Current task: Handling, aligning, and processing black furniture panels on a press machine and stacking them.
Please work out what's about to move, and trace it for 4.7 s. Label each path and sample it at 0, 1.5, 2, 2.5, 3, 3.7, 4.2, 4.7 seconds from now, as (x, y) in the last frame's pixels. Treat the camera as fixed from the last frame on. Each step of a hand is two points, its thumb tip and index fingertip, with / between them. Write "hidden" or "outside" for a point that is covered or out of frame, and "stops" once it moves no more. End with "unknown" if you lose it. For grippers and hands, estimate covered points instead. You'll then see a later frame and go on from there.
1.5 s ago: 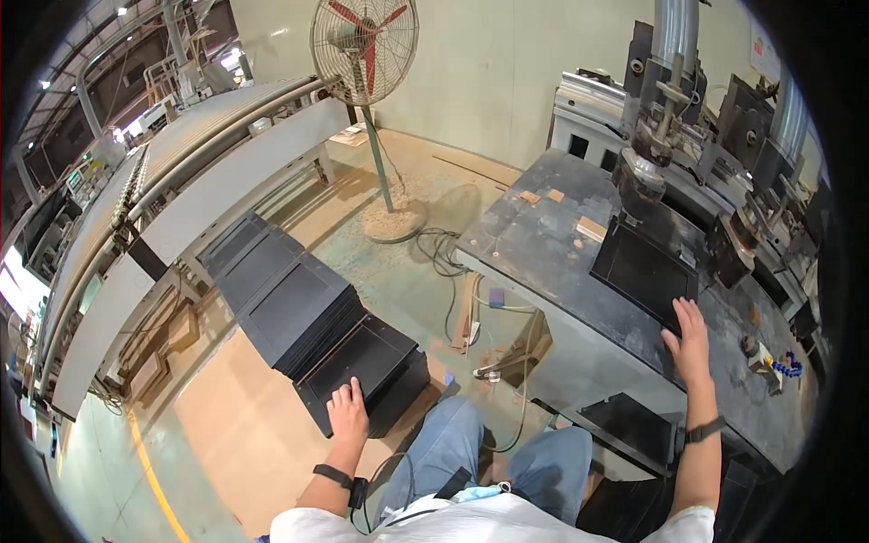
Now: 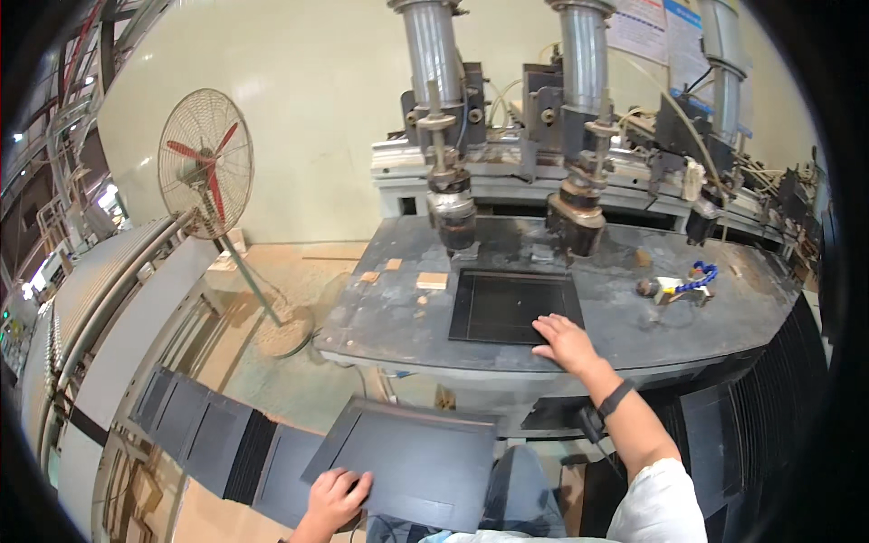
black furniture panel: (407, 462) (282, 464) (282, 464) (282, 464) hidden hidden hidden hidden
black furniture panel: (515, 307) (518, 294) (458, 422) (281, 480) (283, 468) stops
black furniture panel: hidden (666, 421) (527, 318) (506, 285) (511, 292) (496, 298) (392, 464) (284, 479)
black furniture panel: hidden hidden hidden hidden hidden (618, 376) (518, 303) (513, 288)
left hand: (360, 491)/(371, 478) (506, 348)/(496, 315) (411, 459)/(426, 442) (295, 519)/(289, 494) (331, 500)/(302, 478) (507, 343)/(488, 311) (345, 495)/(355, 478) (295, 516)/(283, 495)
right hand: (541, 346)/(539, 323) (667, 501)/(680, 470) (571, 352)/(563, 332) (543, 324)/(542, 301) (664, 427)/(680, 393) (661, 428)/(651, 402) (535, 342)/(536, 317) (526, 335)/(524, 306)

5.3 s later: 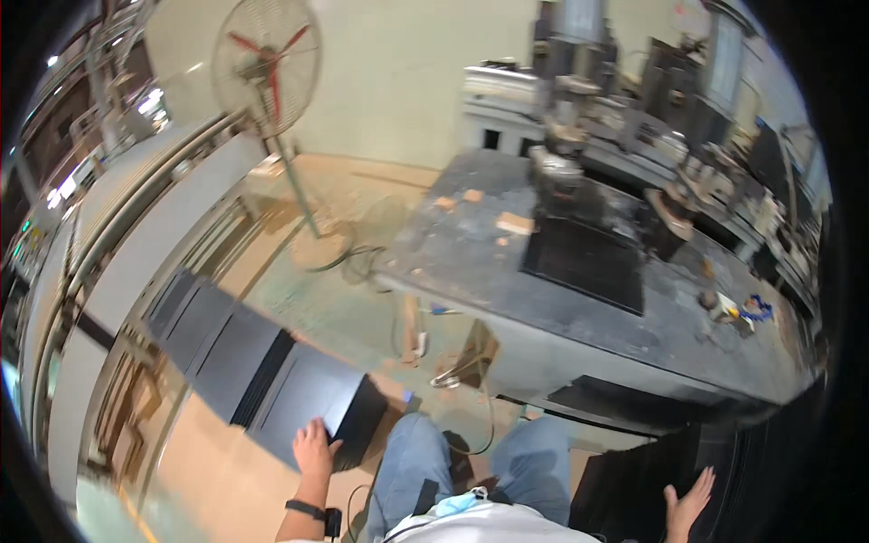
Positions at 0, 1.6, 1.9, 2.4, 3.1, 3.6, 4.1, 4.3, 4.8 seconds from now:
black furniture panel: (307, 405) (292, 374) hidden hidden hidden hidden hidden hidden hidden
black furniture panel: (584, 263) (312, 414) (302, 410) (306, 408) (306, 408) (306, 408) hidden hidden hidden
black furniture panel: hidden (588, 252) (577, 261) (577, 261) (528, 369) (313, 418) (298, 404) stops
black furniture panel: hidden hidden hidden (699, 477) (616, 306) (577, 256) (580, 262) stops
left hand: (339, 446)/(317, 421) (306, 460)/(305, 436) (347, 449)/(317, 422) (422, 386)/(411, 354) (473, 395)/(490, 380) (294, 472)/(294, 444) (340, 442)/(304, 419) (362, 422)/(338, 392) (582, 315)/(568, 271)
right hand: (671, 496)/(706, 469) (600, 303)/(606, 274) (630, 378)/(637, 346) (656, 519)/(688, 495) (645, 346)/(637, 324) (591, 302)/(596, 278) (668, 413)/(683, 381) (665, 495)/(703, 482) (677, 511)/(698, 483)

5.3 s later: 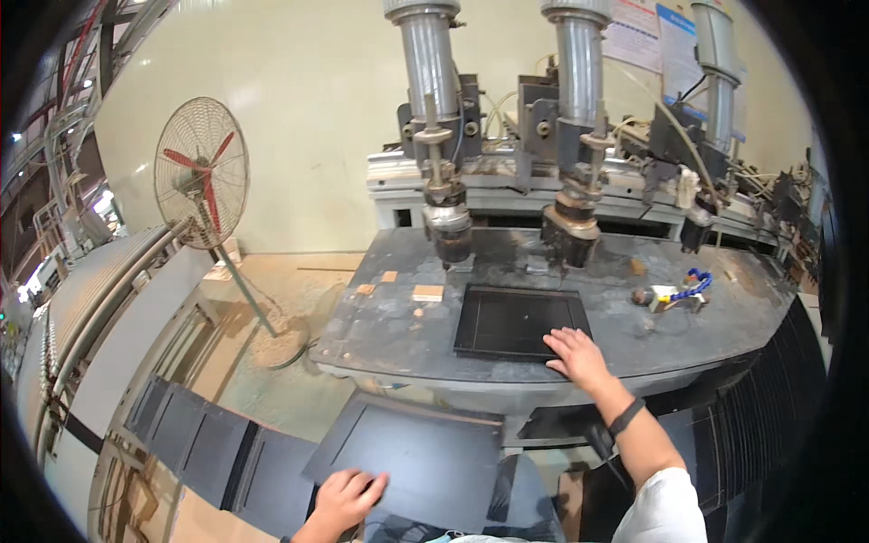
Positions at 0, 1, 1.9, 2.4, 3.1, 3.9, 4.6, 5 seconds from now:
black furniture panel: (410, 459) (272, 478) (272, 477) (272, 477) hidden hidden hidden hidden
black furniture panel: (521, 323) (503, 305) (448, 349) (295, 484) (266, 474) (256, 456) (256, 456) hidden
black furniture panel: hidden hidden (542, 340) (497, 301) (506, 304) (501, 338) (280, 482) (280, 477)
black furniture panel: hidden hidden hidden hidden hidden (645, 378) (491, 303) (487, 301)
left hand: (371, 491)/(385, 476) (320, 510)/(290, 486) (470, 408)/(472, 376) (289, 528)/(288, 510) (314, 512)/(285, 493) (503, 389)/(497, 354) (279, 524)/(274, 500) (328, 515)/(286, 492)
right hand: (551, 363)/(548, 339) (647, 466)/(683, 434) (596, 369)/(583, 351) (523, 340)/(521, 317) (661, 476)/(692, 445) (676, 439)/(670, 417) (515, 341)/(513, 317) (515, 336)/(510, 316)

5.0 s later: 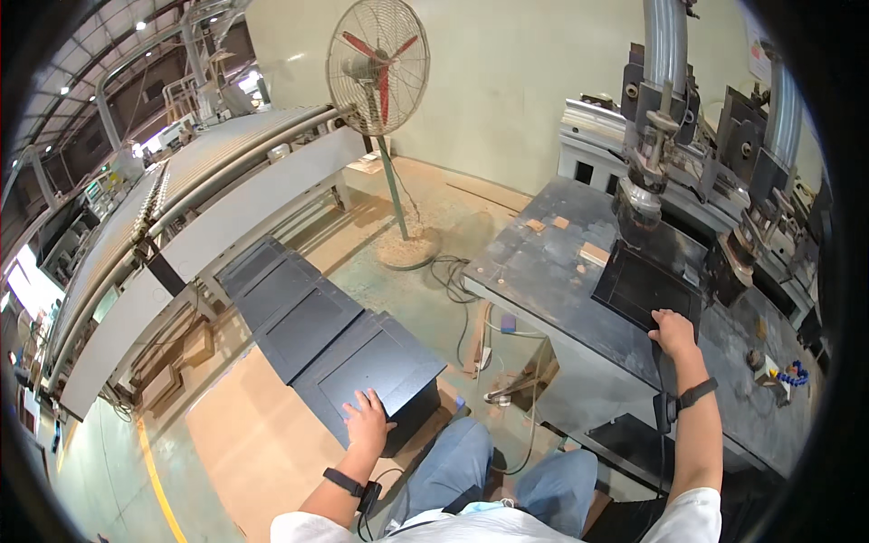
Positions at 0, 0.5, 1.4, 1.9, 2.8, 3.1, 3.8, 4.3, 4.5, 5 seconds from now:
black furniture panel: (368, 373) (365, 369) (365, 364) (320, 400) (249, 256) (254, 263) stops
left hand: (394, 428)/(368, 391) (370, 422)/(345, 395) (336, 404)/(332, 411) (286, 442)/(282, 445) (225, 278)/(230, 282) (242, 288)/(232, 299) (257, 280)/(257, 271) (260, 290)/(262, 280) (256, 293)/(260, 281) (363, 443)/(351, 408)
right hand: (652, 338)/(656, 318) (641, 330)/(647, 319) (635, 330)/(643, 321) (469, 404)/(464, 375) (396, 415)/(387, 384) unknown

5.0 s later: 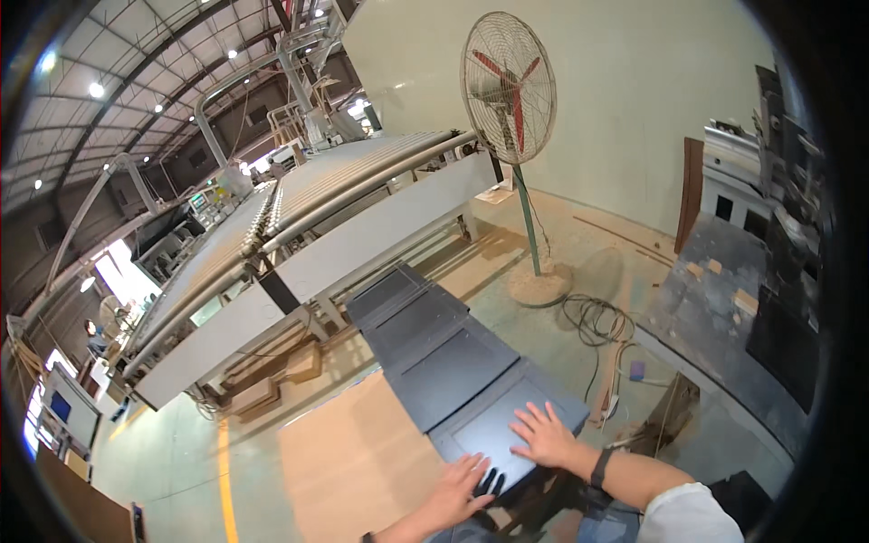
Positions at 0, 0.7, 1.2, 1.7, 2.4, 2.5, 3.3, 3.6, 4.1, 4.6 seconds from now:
black furniture panel: (783, 346) (783, 346) (783, 346) (783, 346) (750, 423) (741, 435) (496, 435) (497, 424) (515, 426) (515, 426)
black furniture panel: hidden hidden hidden hidden hidden hidden (774, 341) (774, 341) (774, 341) (757, 359)
left hand: (492, 497)/(487, 461) (491, 470)/(492, 438) (478, 470)/(484, 443) (565, 450)/(568, 416) (719, 459)/(739, 435) (703, 470)/(725, 451) (507, 462)/(507, 438) (524, 464)/(510, 434) (731, 422)/(744, 389) (748, 430)/(755, 389)

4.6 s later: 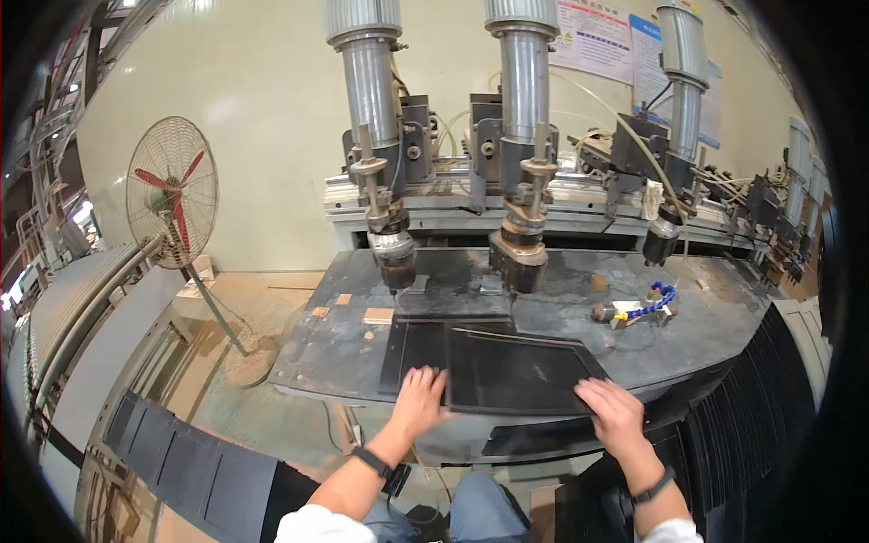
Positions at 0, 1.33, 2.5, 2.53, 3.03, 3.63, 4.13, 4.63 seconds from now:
black furniture panel: (418, 356) (157, 455) (157, 448) (157, 448) (157, 448) hidden hidden hidden
black furniture panel: (523, 373) (456, 325) (456, 325) (456, 325) (411, 438) (146, 457) stops
black furniture panel: hidden hidden (659, 419) (643, 407) (480, 342) (457, 326) stops
left hand: (455, 408)/(438, 376) (183, 478)/(171, 465) (420, 422)/(420, 384) (448, 400)/(446, 365) (379, 477)/(394, 460) (156, 480)/(149, 464) (178, 469)/(157, 446) (445, 377)/(434, 346)
right hand: (594, 408)/(580, 392) (677, 453)/(693, 437) (676, 492)/(681, 468) (671, 486)/(673, 462) (518, 371)/(515, 352) (528, 362)/(525, 334) (628, 519)/(662, 489) (643, 498)/(651, 473)

